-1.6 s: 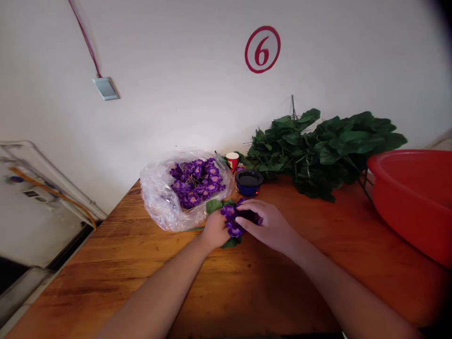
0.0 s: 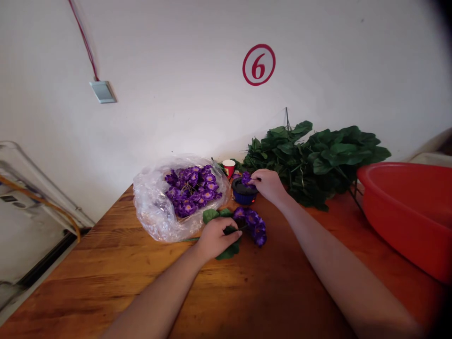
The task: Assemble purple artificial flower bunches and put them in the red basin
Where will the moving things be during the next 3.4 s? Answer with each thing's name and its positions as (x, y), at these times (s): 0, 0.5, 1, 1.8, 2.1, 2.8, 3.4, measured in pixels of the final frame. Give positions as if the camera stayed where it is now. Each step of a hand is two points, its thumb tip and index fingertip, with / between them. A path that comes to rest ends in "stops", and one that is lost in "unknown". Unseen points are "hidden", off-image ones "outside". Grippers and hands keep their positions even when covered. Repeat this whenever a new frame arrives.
small purple flower sprig: (246, 179) (246, 180) (247, 178) (263, 207) (260, 212) (259, 215) (264, 221)
right hand: (251, 180)/(251, 184) (251, 181)/(250, 184) (251, 179)/(252, 181) (265, 206)/(267, 209) (265, 215)/(266, 215) (263, 215)/(264, 217) (255, 232)/(253, 221)

